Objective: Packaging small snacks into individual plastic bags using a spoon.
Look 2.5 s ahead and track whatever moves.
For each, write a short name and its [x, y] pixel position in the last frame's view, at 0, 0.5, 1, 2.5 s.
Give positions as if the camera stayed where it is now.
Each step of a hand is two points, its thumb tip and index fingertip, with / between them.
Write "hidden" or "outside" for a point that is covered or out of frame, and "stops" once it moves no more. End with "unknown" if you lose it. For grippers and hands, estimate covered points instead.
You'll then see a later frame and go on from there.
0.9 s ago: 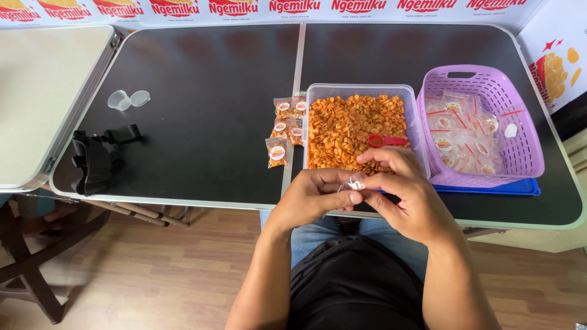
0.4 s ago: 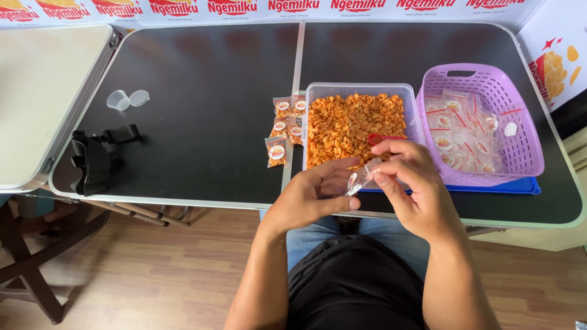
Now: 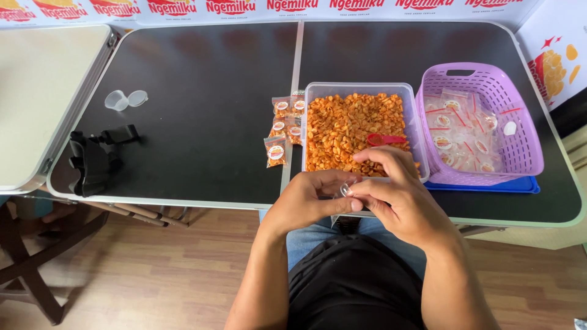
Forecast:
small clear plastic bag: [346, 191] [336, 174] stops
left hand: [359, 211]/[359, 180] [350, 191]/[346, 168] [348, 192]/[345, 165] [342, 179]/[343, 163]
right hand: [357, 193]/[351, 197] [391, 146]/[379, 142] [355, 177]/[347, 177] [380, 128]/[374, 116]

